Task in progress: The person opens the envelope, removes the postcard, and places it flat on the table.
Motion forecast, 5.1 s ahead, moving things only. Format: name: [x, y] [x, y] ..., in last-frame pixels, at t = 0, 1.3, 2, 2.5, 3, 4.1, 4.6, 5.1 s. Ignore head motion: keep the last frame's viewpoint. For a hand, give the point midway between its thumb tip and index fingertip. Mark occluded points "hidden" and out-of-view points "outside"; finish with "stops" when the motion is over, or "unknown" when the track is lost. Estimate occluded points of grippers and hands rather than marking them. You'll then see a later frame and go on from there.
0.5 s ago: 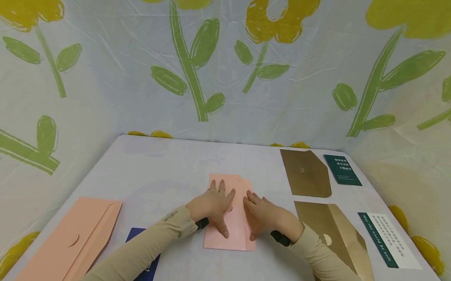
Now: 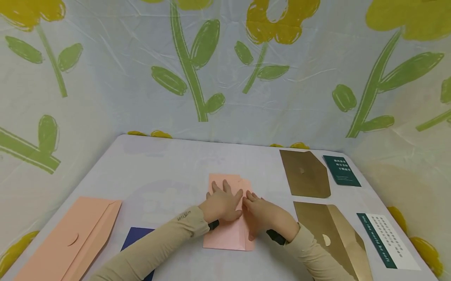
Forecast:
green postcard with white text: hidden hidden [241, 215] [244, 210] [246, 211] stops
left hand: [243, 202] [239, 205] [242, 212] stops

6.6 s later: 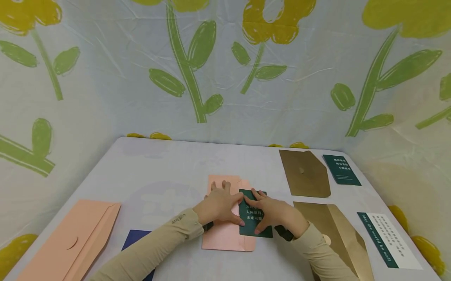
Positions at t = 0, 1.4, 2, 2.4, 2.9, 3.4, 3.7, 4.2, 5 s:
short pink envelope: [228, 214] [221, 212] hidden hidden hidden [222, 230] [223, 230] [223, 230] [224, 216]
green postcard with white text: [255, 213] [270, 216] [270, 215] [270, 215] [270, 216] [271, 217] [271, 217] [271, 216] [269, 206]
left hand: [243, 214] [235, 204] unknown
right hand: [250, 216] [266, 218] unknown

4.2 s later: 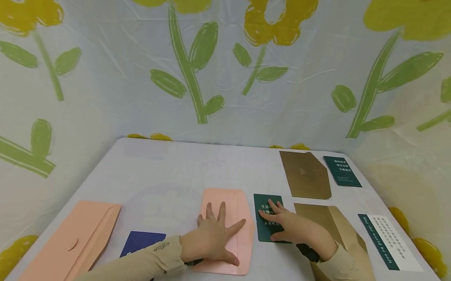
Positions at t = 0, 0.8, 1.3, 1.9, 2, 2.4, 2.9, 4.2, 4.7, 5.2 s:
short pink envelope: [224, 231] [225, 217] [225, 205] [224, 191] [223, 190] [222, 183] [220, 178] [186, 168] [177, 168] [165, 168]
green postcard with white text: [272, 218] [270, 207] [268, 199] [266, 188] [265, 187] [264, 180] [262, 175] [244, 167] [233, 166] [221, 167]
left hand: [245, 243] [244, 228] [241, 214] [238, 200] [238, 198] [238, 190] [236, 183] [200, 171] [192, 171] [178, 171]
right hand: [266, 227] [263, 216] [261, 207] [258, 193] [258, 191] [257, 183] [255, 176] [237, 169] [225, 169] [213, 169]

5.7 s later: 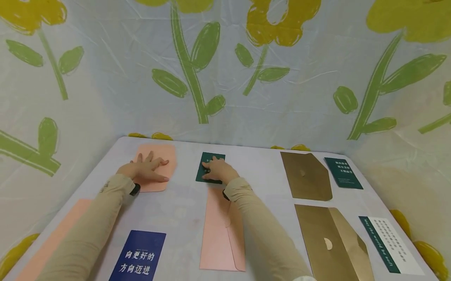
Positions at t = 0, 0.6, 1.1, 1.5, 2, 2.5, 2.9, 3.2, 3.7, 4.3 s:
short pink envelope: [153, 167] [151, 167] [151, 165] [146, 164] [136, 163] [132, 161] [132, 162] stops
green postcard with white text: [211, 168] [206, 168] [191, 169] [188, 169] [179, 169] [173, 168] stops
left hand: [168, 171] [168, 175] [168, 176] [160, 175] [149, 174] [142, 173] [143, 173] [142, 173] [142, 172] [154, 166]
right hand: [203, 170] [204, 175] [190, 175] [186, 175] [177, 175] [170, 174] [169, 182] unknown

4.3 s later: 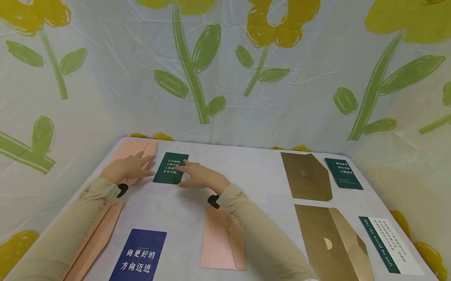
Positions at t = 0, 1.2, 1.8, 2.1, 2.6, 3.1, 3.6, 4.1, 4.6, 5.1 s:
left hand: [155, 165] [227, 219] [225, 222] [225, 223] unknown
right hand: [177, 177] [243, 207] [233, 229] unknown

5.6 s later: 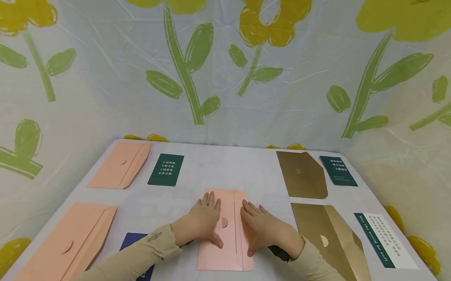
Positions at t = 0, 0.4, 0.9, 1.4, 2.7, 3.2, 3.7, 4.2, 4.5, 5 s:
left hand: [222, 224] [231, 224] [238, 219] [243, 218] [241, 222] [240, 225] stops

